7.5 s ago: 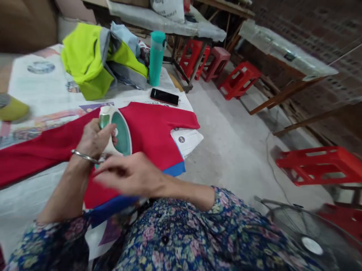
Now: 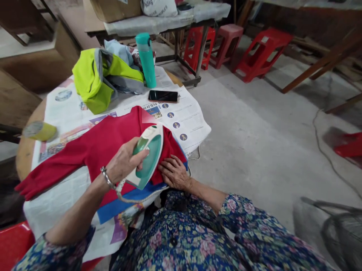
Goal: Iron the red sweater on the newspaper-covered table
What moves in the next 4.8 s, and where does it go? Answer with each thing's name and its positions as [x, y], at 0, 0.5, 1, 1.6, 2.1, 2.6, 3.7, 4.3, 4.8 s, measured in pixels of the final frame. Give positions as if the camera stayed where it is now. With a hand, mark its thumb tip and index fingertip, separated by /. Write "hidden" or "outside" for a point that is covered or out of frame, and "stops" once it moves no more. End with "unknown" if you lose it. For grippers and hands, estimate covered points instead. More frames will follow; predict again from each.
green and white iron: [147, 156] [129, 154] [112, 153] [140, 159] [135, 152] [151, 148] [159, 129] [159, 158] [161, 163]
right hand: [162, 173]/[154, 168] [163, 173]/[153, 167] [161, 173]/[152, 168] [166, 167]/[158, 163] [163, 178]/[154, 179] [148, 140]/[152, 137] [168, 130]/[162, 129] [172, 159]/[166, 160] [168, 163]/[168, 162]

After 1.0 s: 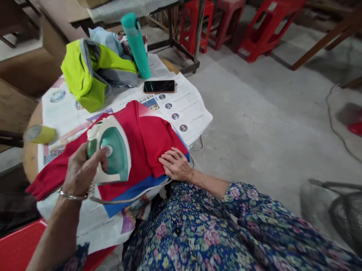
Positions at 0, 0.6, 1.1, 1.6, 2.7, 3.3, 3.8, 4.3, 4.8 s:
green and white iron: [111, 151] [139, 155] [133, 149] [150, 143] [157, 123] [160, 153] [162, 157] [145, 145] [139, 150]
red sweater with blue hem: [130, 152] [130, 152] [130, 152] [130, 152] [130, 152] [130, 152] [130, 152] [138, 158] hidden
left hand: [107, 150]/[99, 159] [139, 136]/[132, 144] [127, 125]/[121, 135] unknown
right hand: [163, 167]/[154, 162] [168, 160]/[160, 157] [166, 172]/[157, 173] [146, 135]/[150, 132] [166, 123]/[161, 123] [173, 152]/[166, 154] [168, 157]/[168, 155] [138, 147]/[143, 140] [130, 149]/[136, 144]

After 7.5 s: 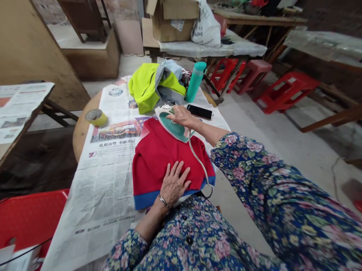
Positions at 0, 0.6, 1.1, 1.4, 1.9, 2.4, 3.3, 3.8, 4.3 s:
green and white iron: [173, 123] [163, 147] [161, 158] [159, 169] [167, 196] [175, 163] [200, 165] [199, 159] [199, 158]
left hand: [186, 180]/[190, 168] [139, 120]/[143, 125] [181, 123]/[176, 124] [177, 146]/[178, 146] [170, 148]/[176, 143] [158, 140]/[161, 134] [153, 160]/[155, 151] [133, 182]/[139, 176] [71, 140]/[66, 134]
right hand: [165, 117]/[169, 113] [164, 146]/[161, 143] [160, 158]/[157, 154] [153, 174]/[151, 175] [165, 202]/[159, 198] [183, 164]/[173, 160] [205, 165]/[202, 162] [198, 155]/[201, 151] [198, 155]/[201, 151]

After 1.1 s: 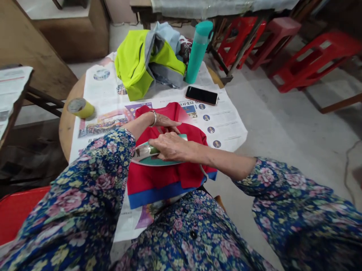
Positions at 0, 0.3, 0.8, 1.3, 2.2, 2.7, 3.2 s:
green and white iron: [155, 153] [153, 166] [162, 195] [171, 159] [199, 161] [199, 152] [199, 151]
red sweater with blue hem: [168, 154] [168, 154] [168, 154] [168, 154] [166, 155] [166, 156] [160, 153]
left hand: [178, 111]/[173, 111] [174, 137]/[176, 137] [168, 139]/[174, 133] [153, 132]/[157, 124] [148, 155]/[149, 145] [125, 181]/[132, 174] [54, 138]/[48, 131]
right hand: [154, 153]/[151, 149] [146, 173]/[145, 173] [159, 202]/[154, 197] [179, 160]/[168, 156] [204, 162]/[201, 157] [197, 148]/[200, 143] [198, 148]/[201, 143]

